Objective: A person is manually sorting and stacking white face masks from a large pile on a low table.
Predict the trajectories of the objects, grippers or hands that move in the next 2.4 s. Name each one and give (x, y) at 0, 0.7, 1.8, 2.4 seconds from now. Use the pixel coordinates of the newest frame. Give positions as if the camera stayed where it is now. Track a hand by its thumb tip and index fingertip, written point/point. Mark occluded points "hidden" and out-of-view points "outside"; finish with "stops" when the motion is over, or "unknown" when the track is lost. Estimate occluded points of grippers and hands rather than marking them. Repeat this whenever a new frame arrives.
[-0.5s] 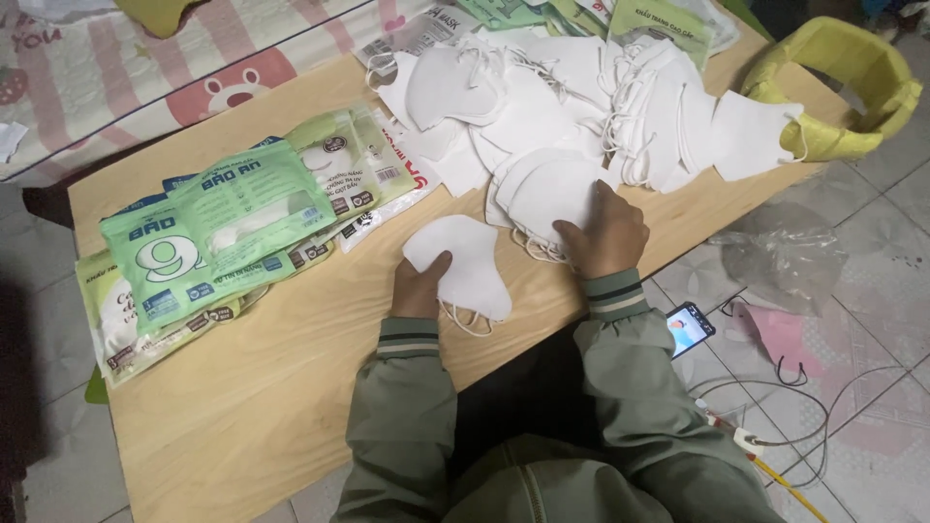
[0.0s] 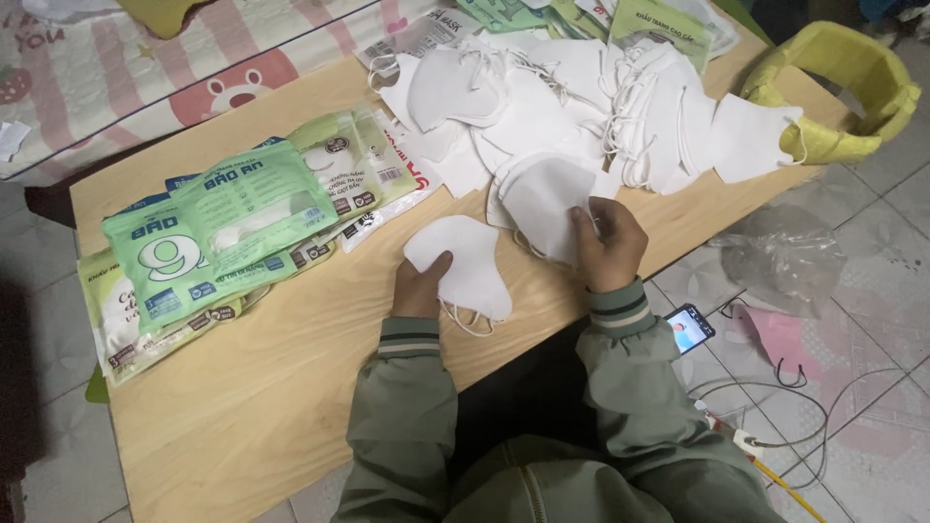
white face mask: (552, 206) (467, 258) stops
right hand: (577, 212)/(591, 201) (509, 250)/(515, 240) (589, 219)/(605, 200) (582, 216)/(606, 185)

